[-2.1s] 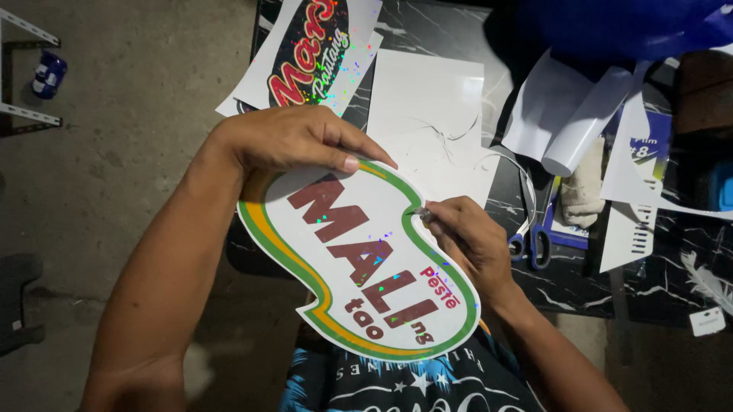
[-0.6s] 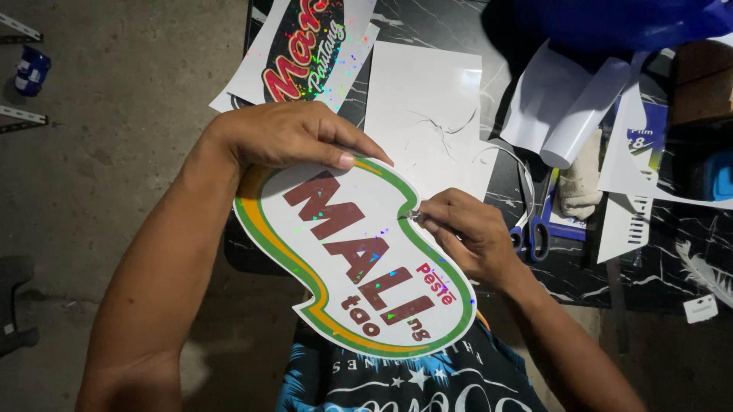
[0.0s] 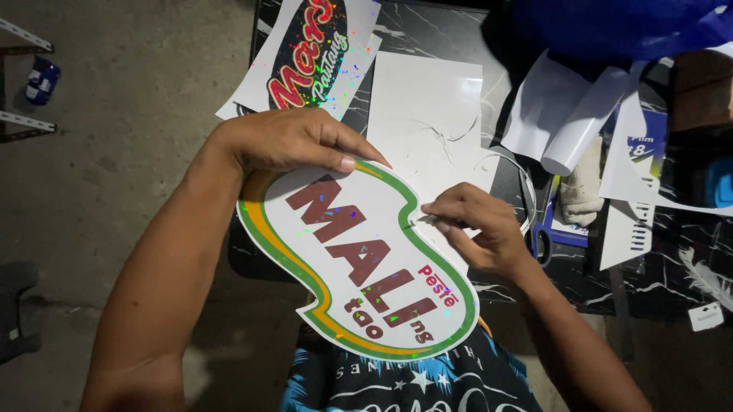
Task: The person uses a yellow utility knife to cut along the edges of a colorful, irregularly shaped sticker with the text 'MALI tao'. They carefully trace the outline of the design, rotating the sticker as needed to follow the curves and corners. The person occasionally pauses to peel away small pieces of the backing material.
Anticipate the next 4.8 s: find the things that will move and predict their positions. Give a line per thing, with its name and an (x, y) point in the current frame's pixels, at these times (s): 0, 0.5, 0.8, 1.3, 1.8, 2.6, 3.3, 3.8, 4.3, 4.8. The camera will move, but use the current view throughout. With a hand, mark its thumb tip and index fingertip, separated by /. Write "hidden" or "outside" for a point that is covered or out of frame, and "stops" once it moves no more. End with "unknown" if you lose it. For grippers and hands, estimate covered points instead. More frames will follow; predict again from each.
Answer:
yellow utility knife: (431, 219) (447, 232) (439, 232) (495, 209) (432, 215) (422, 210) (437, 211) (448, 218) (454, 215) (465, 207)
right hand: (441, 225)/(427, 209) (432, 236)/(420, 213) (426, 237)/(419, 220) (470, 212)/(487, 213) (438, 223)/(428, 211) (426, 218)/(420, 208) (444, 218)/(430, 210) (417, 229)/(418, 232) (419, 227)/(420, 227) (437, 218)/(428, 201)

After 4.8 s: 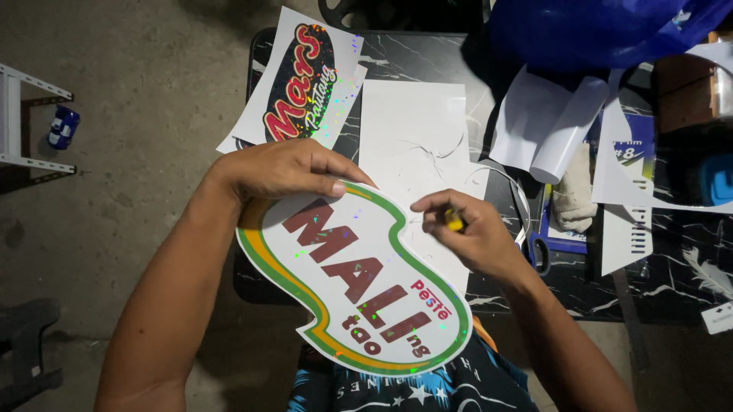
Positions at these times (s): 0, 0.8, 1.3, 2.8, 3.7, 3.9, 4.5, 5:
MALI ng tao sticker: (353, 275) (353, 276) (360, 247) (351, 266) stops
yellow utility knife: (452, 219) (457, 220) (467, 244) (399, 158) (404, 166) stops
left hand: (341, 197)/(368, 186) (342, 197)/(371, 186) (265, 142)/(302, 137) (334, 175)/(349, 134) (335, 175)/(349, 139) stops
right hand: (426, 230)/(417, 214) (425, 226)/(418, 234) (431, 251)/(424, 249) (410, 153)/(402, 149) (422, 166)/(406, 156) stops

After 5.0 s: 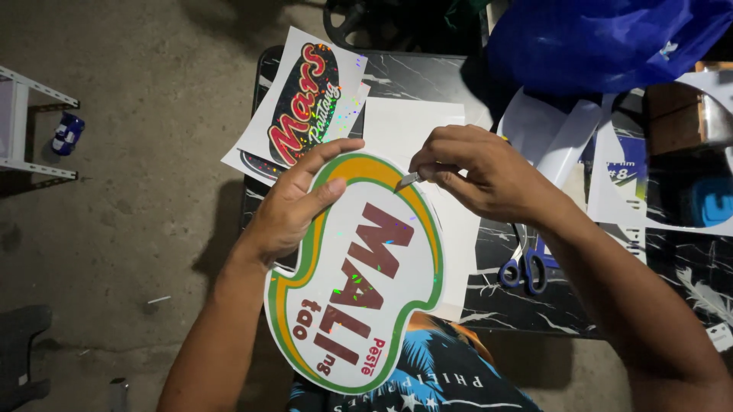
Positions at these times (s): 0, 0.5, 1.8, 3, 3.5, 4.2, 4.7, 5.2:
yellow utility knife: (412, 177) (409, 178) (415, 184) (420, 194) (425, 193) (409, 179) (412, 189) (416, 200)
left hand: (347, 184)/(360, 148) (340, 183)/(356, 149) (343, 183)/(358, 149) (340, 182)/(356, 151) (331, 183)/(343, 147) (334, 179)/(350, 144) (333, 179)/(347, 145) (328, 180)/(340, 145)
right hand: (428, 176)/(415, 168) (429, 176)/(411, 169) (438, 181)/(423, 178) (441, 190)/(429, 194) (440, 191)/(428, 196) (433, 178)/(419, 172) (437, 190)/(423, 185) (436, 197)/(425, 193)

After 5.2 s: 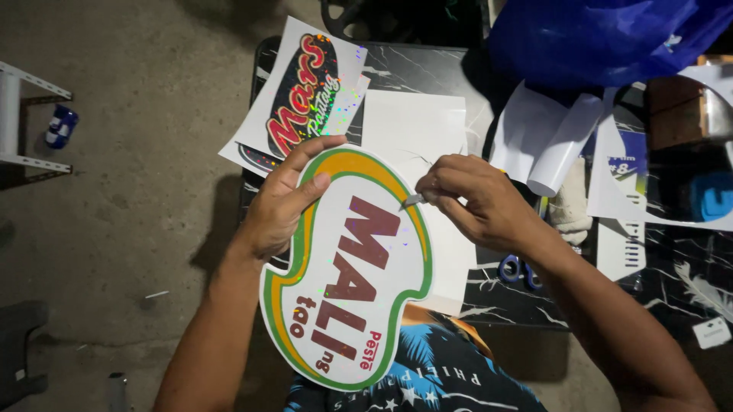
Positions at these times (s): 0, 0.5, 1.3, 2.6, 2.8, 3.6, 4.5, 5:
MALI ng tao sticker: (348, 268) (349, 268) (346, 267) (333, 260) (332, 260) (333, 259) (337, 263) (366, 268)
yellow utility knife: (417, 199) (407, 185) (413, 204) (411, 240) (412, 247) (442, 250) (465, 256) (456, 224)
left hand: (328, 179)/(341, 142) (329, 179)/(344, 145) (324, 180)/(336, 145) (297, 171)/(306, 135) (295, 172)/(303, 136) (296, 170)/(302, 133) (306, 171)/(313, 137) (359, 170)/(377, 134)
right hand: (437, 196)/(426, 191) (433, 184)/(422, 181) (437, 205)/(423, 197) (424, 241)/(417, 234) (425, 250)/(417, 241) (406, 254)/(415, 245) (433, 247)/(426, 248) (425, 214)/(416, 168)

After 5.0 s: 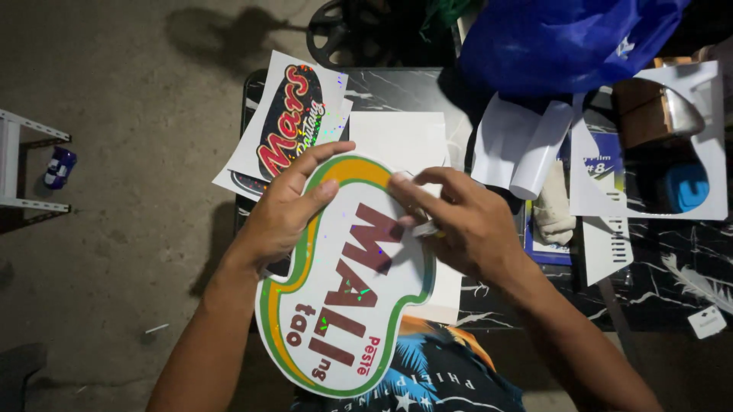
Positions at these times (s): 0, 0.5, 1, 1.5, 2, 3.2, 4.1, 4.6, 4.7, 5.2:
MALI ng tao sticker: (349, 274) (357, 279) (355, 277) (341, 312) (342, 311) (343, 308) (341, 308) stops
yellow utility knife: (431, 229) (480, 223) (486, 200) (454, 231) (456, 216) (433, 239) (431, 243) (433, 245) (433, 245) (434, 258)
left hand: (338, 184)/(353, 151) (349, 193)/(364, 157) (374, 196)/(401, 157) (384, 243)/(391, 229) (387, 243)/(393, 237) (386, 242)/(390, 237) (383, 241)/(388, 240) (383, 241)/(389, 240) (383, 240)/(387, 242) (378, 239)/(383, 235)
right hand: (402, 221)/(390, 180) (446, 205)/(442, 178) (450, 193)/(447, 209) (455, 248)/(446, 222) (463, 211)/(447, 209) (433, 211)/(443, 234) (439, 217)/(446, 240) (441, 217)/(448, 242) (442, 219)/(447, 244) (443, 230)/(447, 254)

